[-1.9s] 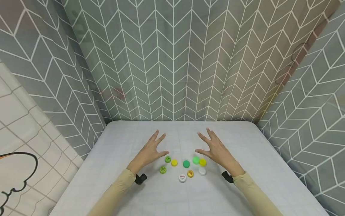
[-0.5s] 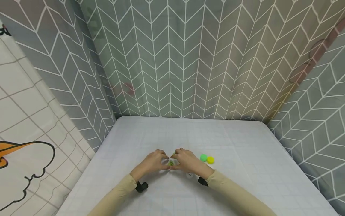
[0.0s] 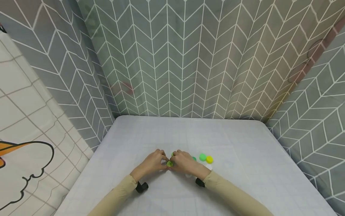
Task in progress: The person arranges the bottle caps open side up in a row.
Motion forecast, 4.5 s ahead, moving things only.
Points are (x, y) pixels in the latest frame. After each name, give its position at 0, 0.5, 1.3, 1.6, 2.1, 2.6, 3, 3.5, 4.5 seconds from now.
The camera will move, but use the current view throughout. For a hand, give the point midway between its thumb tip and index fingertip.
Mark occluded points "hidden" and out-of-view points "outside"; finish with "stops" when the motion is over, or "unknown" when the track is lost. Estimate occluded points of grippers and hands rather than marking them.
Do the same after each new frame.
lime green bottle cap: (170, 163) (171, 163) (171, 160) (171, 158) (171, 154) (172, 156) (170, 157) (168, 157) (163, 181)
left hand: (168, 168) (168, 168) (169, 164) (169, 161) (170, 156) (170, 158) (170, 160) (167, 161) (160, 185)
right hand: (169, 168) (170, 168) (170, 163) (170, 160) (170, 156) (171, 159) (170, 160) (168, 160) (164, 185)

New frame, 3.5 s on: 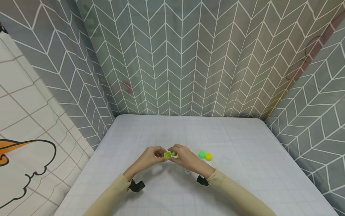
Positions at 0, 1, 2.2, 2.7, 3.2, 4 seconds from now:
lime green bottle cap: (167, 155) (163, 178) (163, 181) stops
left hand: (166, 158) (160, 182) (167, 165) (170, 147) (171, 150) (173, 155)
right hand: (167, 157) (163, 182) (173, 159) (176, 149) (174, 150) (174, 155)

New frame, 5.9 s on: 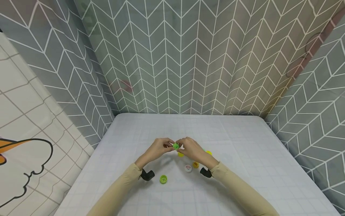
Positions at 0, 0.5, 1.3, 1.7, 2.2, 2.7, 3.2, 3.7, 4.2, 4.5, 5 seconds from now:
green bottle cap with printed top: (176, 146) (176, 146) (176, 144) (175, 146) (174, 152) (175, 164) (176, 175) (176, 178) stops
left hand: (174, 148) (173, 149) (174, 146) (175, 148) (173, 155) (173, 169) (175, 179) (175, 182) (174, 183) (177, 179) (177, 162)
right hand: (175, 149) (175, 148) (175, 147) (175, 146) (174, 155) (176, 169) (178, 179) (178, 182) (178, 181) (178, 177) (181, 159)

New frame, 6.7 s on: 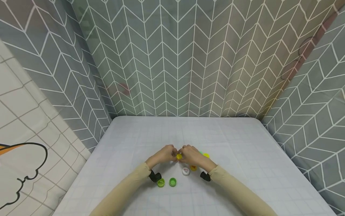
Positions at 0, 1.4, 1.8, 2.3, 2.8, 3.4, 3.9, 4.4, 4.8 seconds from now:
yellow bottle cap: (179, 157) (180, 152) (180, 151) (180, 150) (180, 148) (179, 150) (178, 149) (178, 150) (178, 154)
left hand: (177, 160) (178, 156) (179, 155) (179, 153) (179, 152) (178, 152) (178, 151) (178, 153) (178, 159)
right hand: (178, 159) (179, 155) (179, 155) (179, 153) (180, 152) (179, 153) (178, 151) (178, 153) (179, 158)

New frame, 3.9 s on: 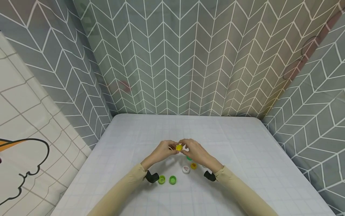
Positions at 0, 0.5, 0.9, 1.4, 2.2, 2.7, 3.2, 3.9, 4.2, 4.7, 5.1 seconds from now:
yellow bottle cap: (179, 148) (178, 149) (178, 153) (182, 165) (184, 178) (183, 181) stops
left hand: (178, 149) (178, 152) (178, 157) (180, 170) (182, 183) (182, 185) (183, 179) (181, 154) (178, 153) (180, 163) (182, 168)
right hand: (179, 149) (178, 152) (179, 156) (183, 170) (185, 182) (184, 185) (186, 179) (193, 156) (195, 155) (191, 166) (188, 171)

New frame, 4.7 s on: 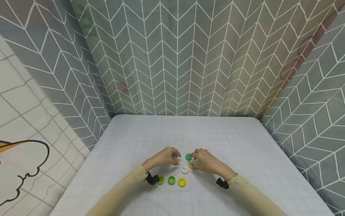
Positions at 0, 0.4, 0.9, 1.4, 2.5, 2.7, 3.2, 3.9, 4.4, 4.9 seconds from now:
white bottle cap with red print: (184, 170) (184, 170) (184, 167) (184, 164) (185, 153) (186, 151) (186, 151) (186, 153) (190, 163) (193, 177)
left hand: (179, 163) (181, 168) (182, 170) (182, 167) (184, 157) (183, 155) (184, 154) (186, 157) (191, 168) (193, 182)
right hand: (189, 166) (187, 171) (185, 170) (185, 167) (185, 156) (185, 155) (187, 155) (186, 154) (193, 167) (196, 181)

